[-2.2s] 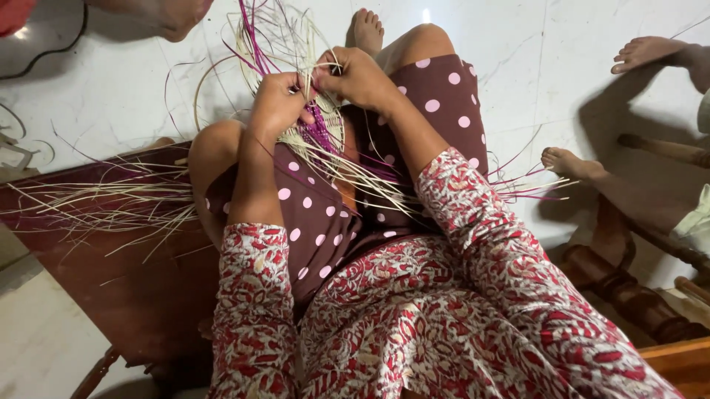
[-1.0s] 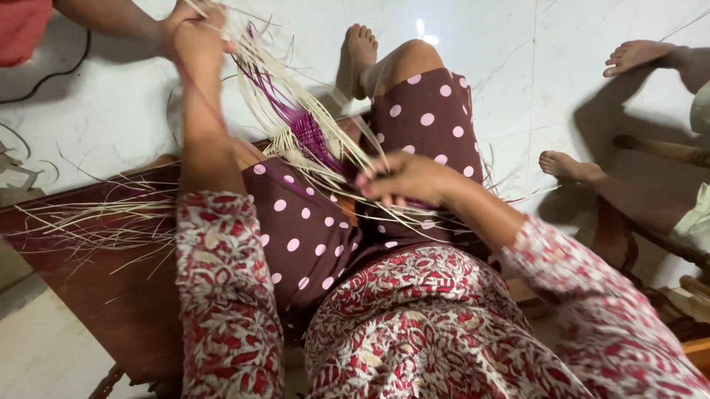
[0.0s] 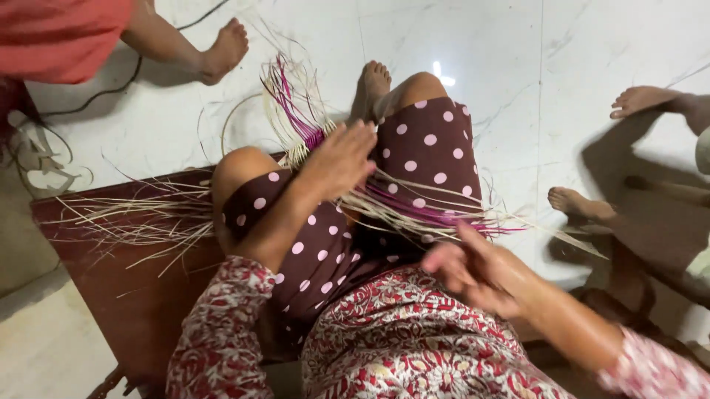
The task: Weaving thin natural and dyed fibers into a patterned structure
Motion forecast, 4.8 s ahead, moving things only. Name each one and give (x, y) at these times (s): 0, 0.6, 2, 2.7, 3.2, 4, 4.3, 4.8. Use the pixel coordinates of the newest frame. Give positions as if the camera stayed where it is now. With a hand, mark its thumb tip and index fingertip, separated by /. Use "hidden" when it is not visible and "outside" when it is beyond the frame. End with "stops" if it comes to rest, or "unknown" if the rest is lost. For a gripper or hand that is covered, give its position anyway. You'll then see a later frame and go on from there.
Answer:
cream and purple woven fiber piece: (316, 146) (318, 145) (317, 143) (320, 147) (321, 149) (330, 157) (329, 154) (324, 148)
left hand: (375, 159)/(376, 133) (331, 119)/(331, 121) (318, 107)/(318, 98) (303, 98)/(308, 88) (306, 103)/(311, 94) (382, 72)/(379, 68) (357, 88)/(345, 95) (334, 108)/(325, 108)
right hand: (466, 218)/(424, 257) (342, 93)/(335, 89) (328, 97)/(325, 103) (377, 40)/(378, 47) (328, 105)/(333, 119) (332, 100)/(332, 109) (335, 106)/(337, 115) (336, 108)/(339, 115)

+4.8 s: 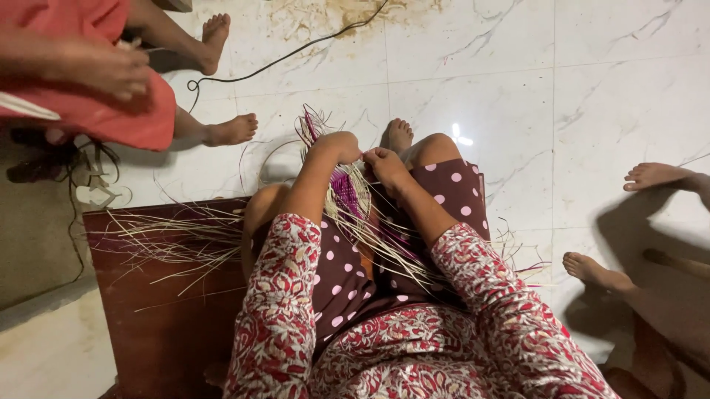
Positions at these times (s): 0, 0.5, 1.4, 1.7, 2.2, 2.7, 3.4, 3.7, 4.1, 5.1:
left hand: (358, 155)/(350, 154) (350, 157)/(349, 160) (348, 164)/(350, 165) (343, 159)/(347, 155) (354, 167)/(350, 159) (363, 153)/(352, 161) (346, 163)/(349, 151) (351, 167)/(348, 151) (354, 167)/(356, 165) (359, 160)/(356, 159)
right hand: (360, 155)/(362, 162) (361, 158)/(361, 163) (358, 157)/(359, 164) (355, 155)/(358, 164) (387, 124)/(388, 131) (456, 55)/(458, 61) (355, 154)/(356, 162) (411, 108)/(408, 130) (373, 98)/(374, 102) (412, 73)/(408, 81)

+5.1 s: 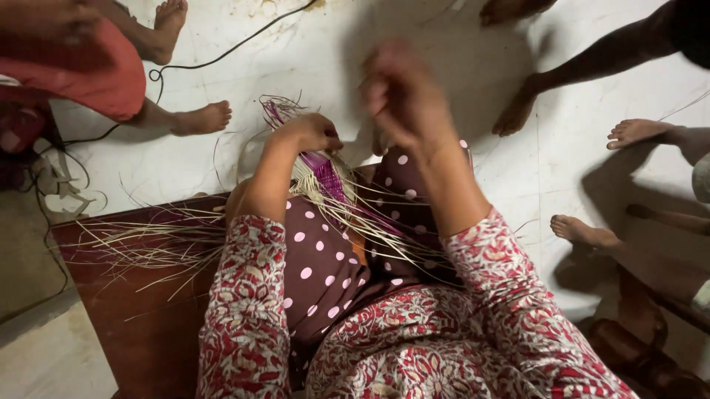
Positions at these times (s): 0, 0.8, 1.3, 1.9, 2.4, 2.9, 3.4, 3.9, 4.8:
left hand: (339, 149)/(337, 148) (328, 148)/(329, 139) (320, 172)/(317, 169) (292, 197)/(291, 195) (266, 171)/(256, 164) (284, 181)/(285, 178) (291, 180)/(294, 178) (295, 189)/(294, 185) (311, 234)/(300, 228)
right hand: (386, 53)/(383, 63) (398, 69)/(399, 79) (332, 139)/(328, 144) (327, 155)/(326, 153) (292, 168)/(291, 167) (294, 176)/(297, 171) (299, 159)/(305, 156) (321, 128)/(321, 123) (327, 149)/(327, 143)

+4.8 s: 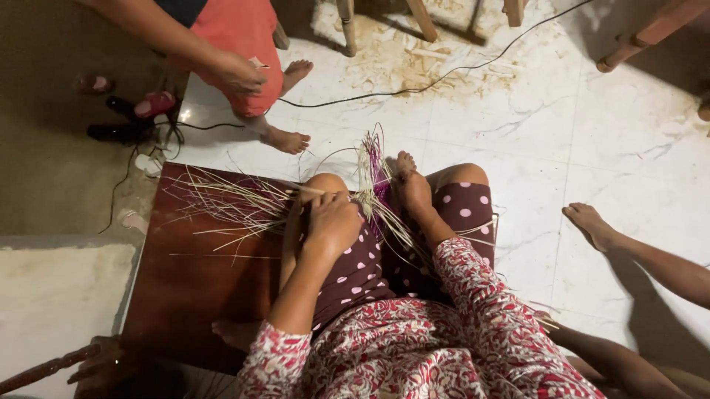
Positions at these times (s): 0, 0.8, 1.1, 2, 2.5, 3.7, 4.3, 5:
left hand: (363, 224)/(354, 220) (364, 186)/(359, 186) (348, 177)/(349, 180) (351, 194)/(350, 197) stops

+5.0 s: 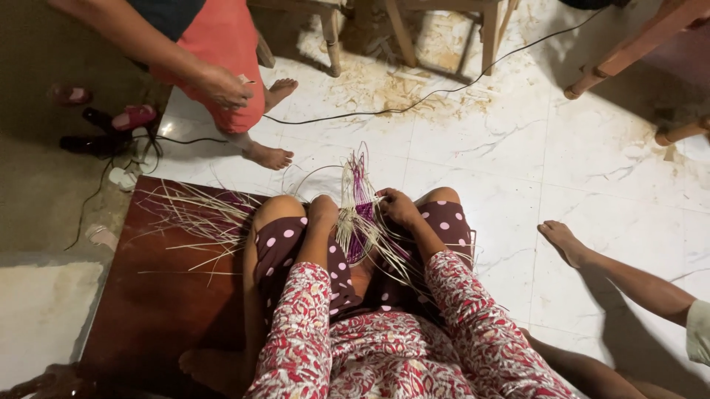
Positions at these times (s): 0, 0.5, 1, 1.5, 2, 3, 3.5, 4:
left hand: (330, 209)/(332, 215) (332, 211)/(327, 211) (248, 224)/(240, 226) (251, 251)/(255, 250) (248, 258)/(248, 262) (341, 164)/(327, 136) (346, 209)/(338, 205) (356, 198)/(342, 191)

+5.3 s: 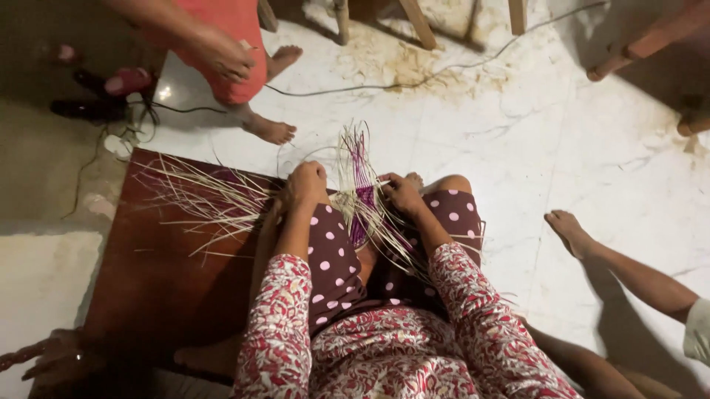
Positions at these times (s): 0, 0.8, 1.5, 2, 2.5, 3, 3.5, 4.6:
left hand: (321, 174)/(325, 178) (321, 169)/(325, 176) (322, 170)/(325, 175) (342, 175)/(342, 180) (339, 181)/(338, 185) (342, 182)/(337, 184) (341, 189)/(335, 188) (340, 181)/(337, 181)
right hand: (383, 185)/(379, 177) (381, 185)/(377, 178) (379, 184)/(377, 182) (380, 182)/(379, 180) (380, 183)/(378, 180) (377, 184)/(376, 182) (380, 182)/(378, 180) (390, 167)/(392, 167)

